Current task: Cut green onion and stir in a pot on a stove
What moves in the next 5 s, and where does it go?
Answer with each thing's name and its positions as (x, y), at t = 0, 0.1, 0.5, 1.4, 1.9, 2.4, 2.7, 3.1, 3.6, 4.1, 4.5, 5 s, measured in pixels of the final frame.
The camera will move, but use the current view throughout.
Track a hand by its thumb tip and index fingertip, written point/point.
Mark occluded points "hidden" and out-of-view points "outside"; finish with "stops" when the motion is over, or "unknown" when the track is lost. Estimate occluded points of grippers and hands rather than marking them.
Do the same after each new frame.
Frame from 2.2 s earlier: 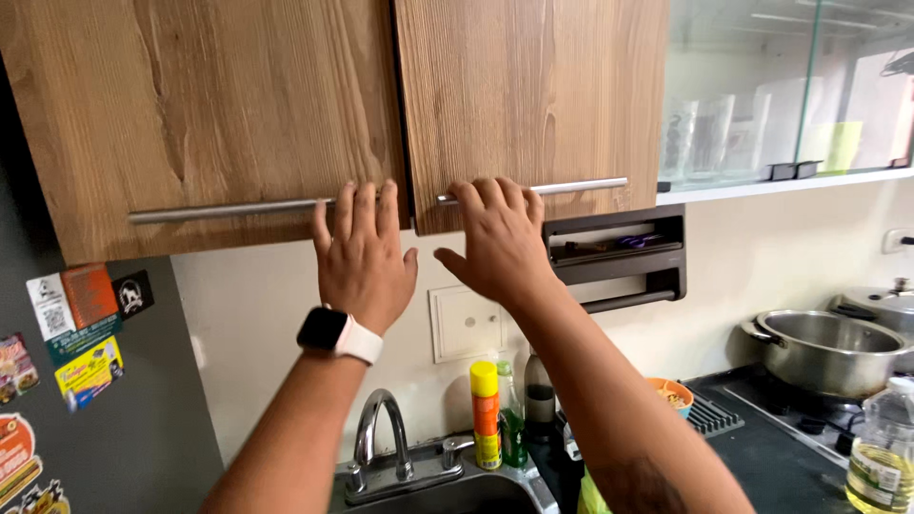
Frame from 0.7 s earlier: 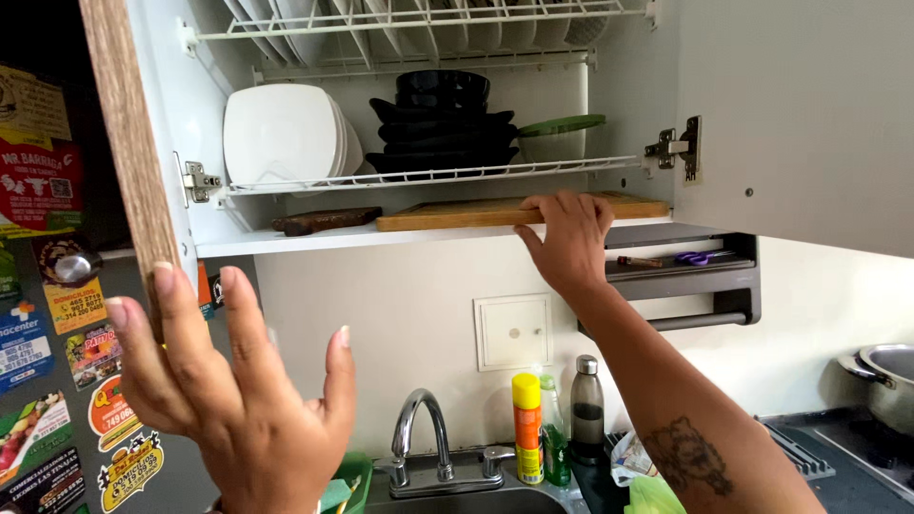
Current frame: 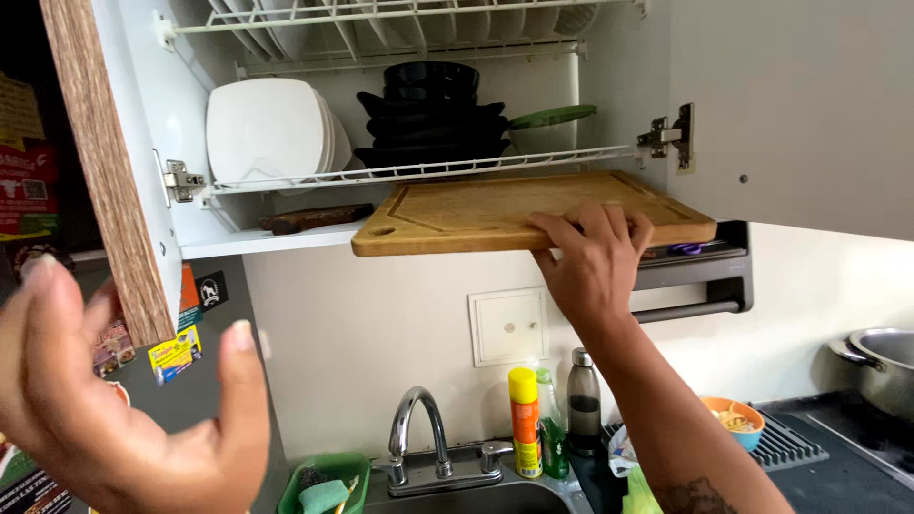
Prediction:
wooden cabinet door with bar handle: (117, 164) (117, 164) (108, 167) (325, 179) (295, 207) (295, 207) (295, 207) (295, 207) hidden hidden hidden hidden
wooden cabinet door with bar handle: (800, 114) (800, 114) (800, 114) (800, 114) (800, 114) (765, 189) (520, 187) (521, 200) hidden hidden hidden hidden
wooden cutting board: (521, 210) (522, 208) (543, 284) (617, 362) (568, 396) (477, 433) (399, 445) (405, 426) outside outside outside outside
left hand: (238, 323)/(63, 281) (231, 320)/(57, 264) (153, 307)/(63, 267) (453, 260)/(411, 206) (494, 403)/(451, 382) (404, 444)/(354, 424) (364, 457)/(319, 443) (363, 446)/(314, 431) outside/(441, 512) outside outside unknown
right hand: (550, 240)/(531, 214) (546, 238)/(530, 217) (607, 338)/(582, 330) (670, 378)/(683, 363) (757, 352)/(783, 314) (843, 252)/(853, 189) (449, 269)/(473, 203) (460, 282)/(468, 204) outside/(767, 504) outside outside (900, 442)/outside

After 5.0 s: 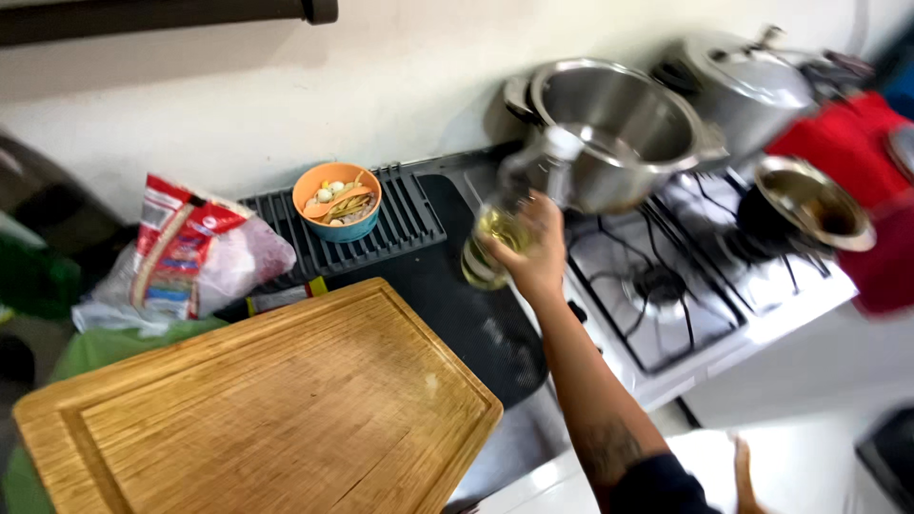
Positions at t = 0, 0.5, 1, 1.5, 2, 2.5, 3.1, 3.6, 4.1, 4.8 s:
wooden cutting board: (312, 430) (376, 410) (438, 380) (423, 380) (408, 374) (397, 380) stops
clear bottle of cooking oil: (514, 211) (459, 151) (457, 164) stops
small red and yellow seasoning packet: (287, 296) (287, 296) (287, 296) (287, 296) (287, 296) (304, 265) (263, 183) (268, 209) stops
long green onion stalk: outside outside outside outside outside outside outside outside outside (315, 474)
right hand: (482, 239)/(532, 196) (449, 201)/(490, 157) (500, 439)/(465, 424) (463, 447)/(427, 436) (362, 373)/(356, 340) (312, 243)/(311, 246) (266, 177)/(272, 179) (296, 214)/(308, 196) (379, 415)/(367, 379) (439, 425)/(434, 392)

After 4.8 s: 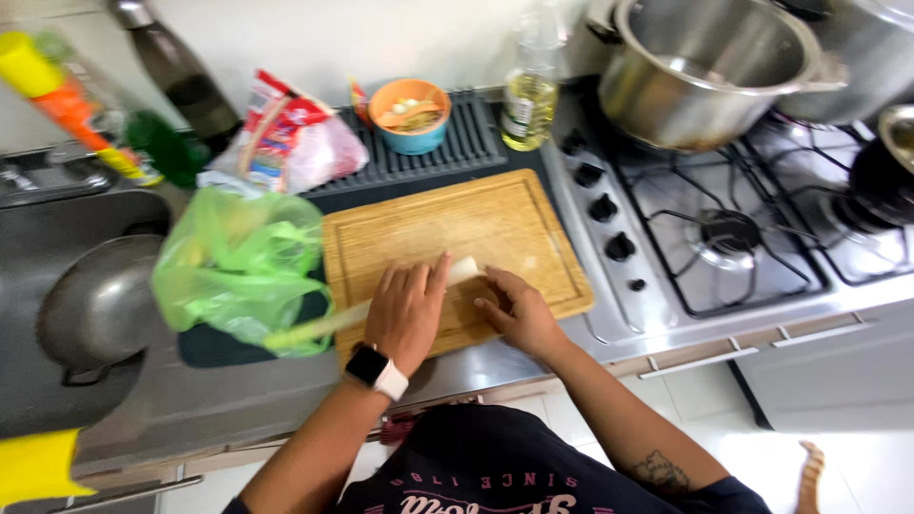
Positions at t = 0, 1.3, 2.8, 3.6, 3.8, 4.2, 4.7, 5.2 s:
long green onion stalk: (368, 310) (386, 272) (386, 272) (386, 272) (386, 272) (386, 272) (386, 272) (389, 282)
wood-front cutlery drawer: (443, 400) (427, 433) (431, 492) (433, 481) (429, 482) (426, 483) (424, 488) (449, 443)
kitchen knife with pale green handle: hidden hidden (496, 457) (494, 434) (522, 442) (546, 478) (541, 438) (545, 301)
left hand: (434, 287)/(447, 256) (423, 486)/(414, 441) outside (430, 500)/outside (433, 501)/outside (434, 507)/outside (440, 478)/(436, 491) (445, 307)/(438, 273)
right hand: (478, 305)/(478, 278) (465, 458)/(448, 429) (505, 503)/(504, 487) (503, 463)/(513, 446) (551, 473)/(549, 464) (569, 502)/(581, 512) (564, 492)/(554, 470) (559, 320)/(540, 321)

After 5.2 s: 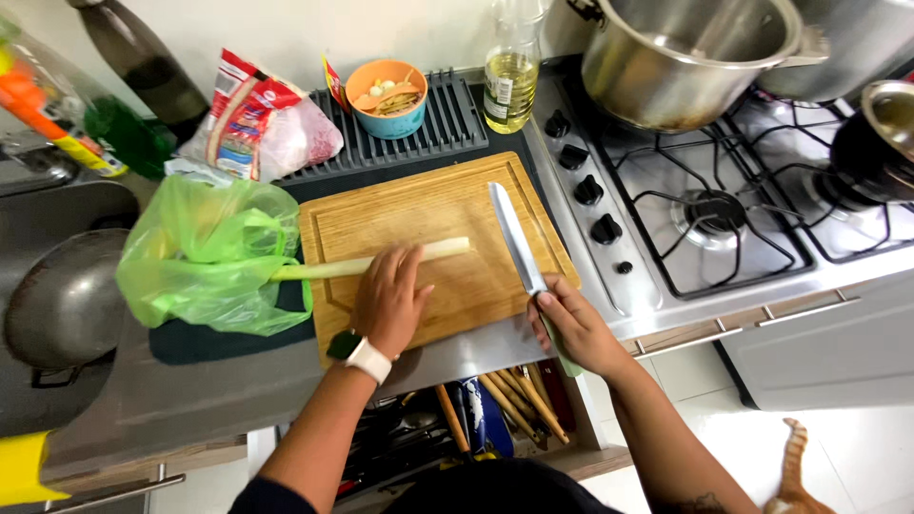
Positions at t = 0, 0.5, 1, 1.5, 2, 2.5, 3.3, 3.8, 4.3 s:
long green onion stalk: (371, 264) (381, 264) (386, 268) (388, 282) (422, 286) (414, 277) (414, 271) (415, 277) (410, 281)
kitchen knife with pale green handle: (531, 278) (518, 220) (483, 204) (507, 218) (474, 229) (511, 212) (521, 209) (498, 222) (492, 226)
left hand: (429, 288)/(421, 252) (442, 248)/(448, 219) (433, 244)/(443, 205) (447, 261)/(463, 222) (465, 263)/(466, 227) (460, 263)/(466, 228) (456, 257)/(458, 228) (458, 264)/(462, 237) (460, 263)/(464, 238)
right hand: (546, 297)/(527, 300) (518, 239)/(515, 243) (463, 238)/(496, 235) (478, 255)/(500, 250) (487, 246)/(489, 265) (478, 264)/(506, 238) (483, 257)/(512, 242) (482, 260)/(509, 252) (479, 261)/(502, 254)

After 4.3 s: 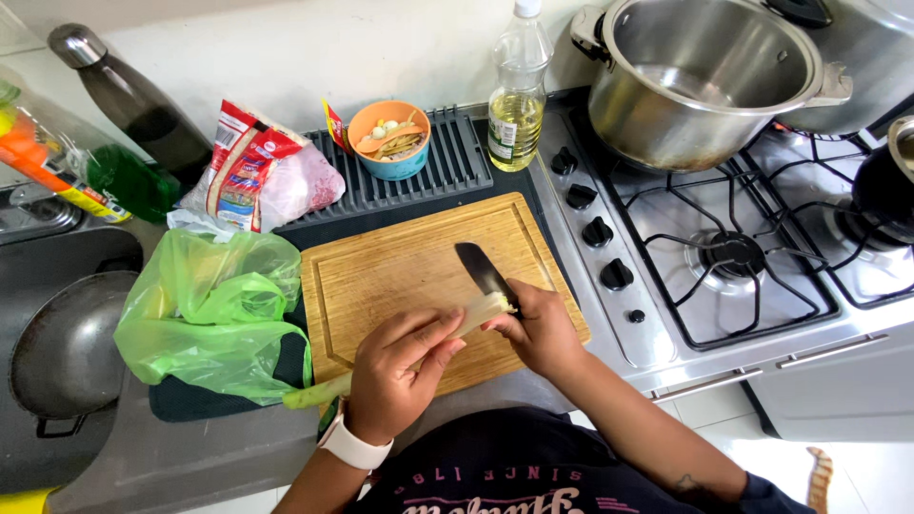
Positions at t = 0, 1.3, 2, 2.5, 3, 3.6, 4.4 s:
kitchen knife with pale green handle: (494, 284) (498, 264) (465, 279) (517, 265) (496, 275) (490, 272) (482, 283)
left hand: (458, 340)/(462, 314) (450, 321)/(448, 291) (449, 319)/(446, 295) (453, 323)/(448, 294) (462, 322)/(461, 290) (453, 317)/(464, 290) (453, 322)/(478, 294)
right hand: (481, 325)/(505, 313) (474, 309)/(497, 308) (467, 314)/(488, 321) (486, 306)/(518, 297) (481, 314)/(505, 307) (477, 314)/(508, 307) (474, 318)/(511, 313)

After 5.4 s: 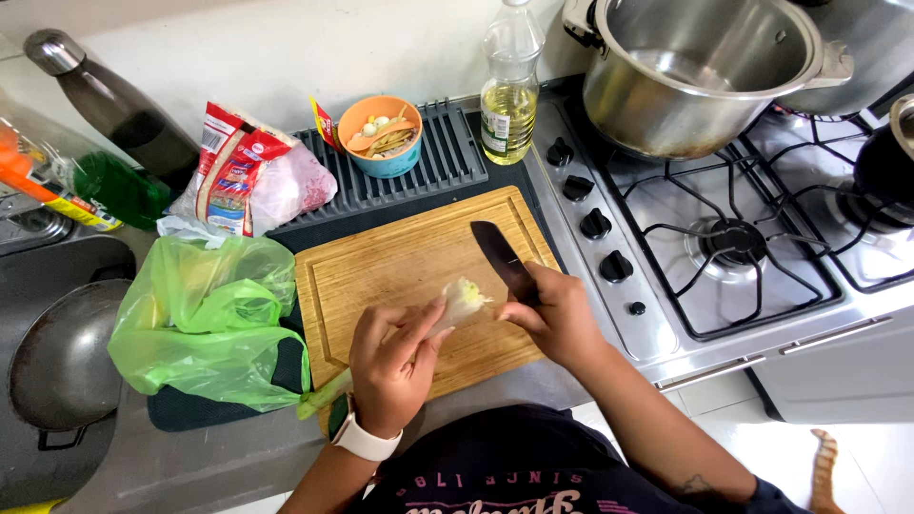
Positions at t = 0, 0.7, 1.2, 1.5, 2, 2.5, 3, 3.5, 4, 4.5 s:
long green onion stalk: (400, 346) (396, 347) (392, 353) (385, 353) (358, 365) (351, 354) (351, 351) (348, 353) stops
kitchen knife with pale green handle: (514, 271) (485, 279) (475, 288) (459, 289) (478, 285) (484, 286) (459, 281) (448, 285) (438, 275) (444, 280)
left hand: (446, 324)/(441, 300) (449, 327)/(457, 306) (442, 329)/(459, 310) (440, 326)/(454, 310) (435, 316)/(424, 286) (429, 295)/(420, 265) (432, 281)/(428, 275) stops
right hand: (488, 321)/(518, 305) (474, 323)/(500, 310) (468, 331)/(501, 314) (463, 335)/(497, 316) (506, 318)/(493, 285) (515, 319)/(503, 292) (486, 324)/(474, 295) (477, 325)/(466, 302) (468, 316)/(455, 293) (470, 316)/(457, 296)

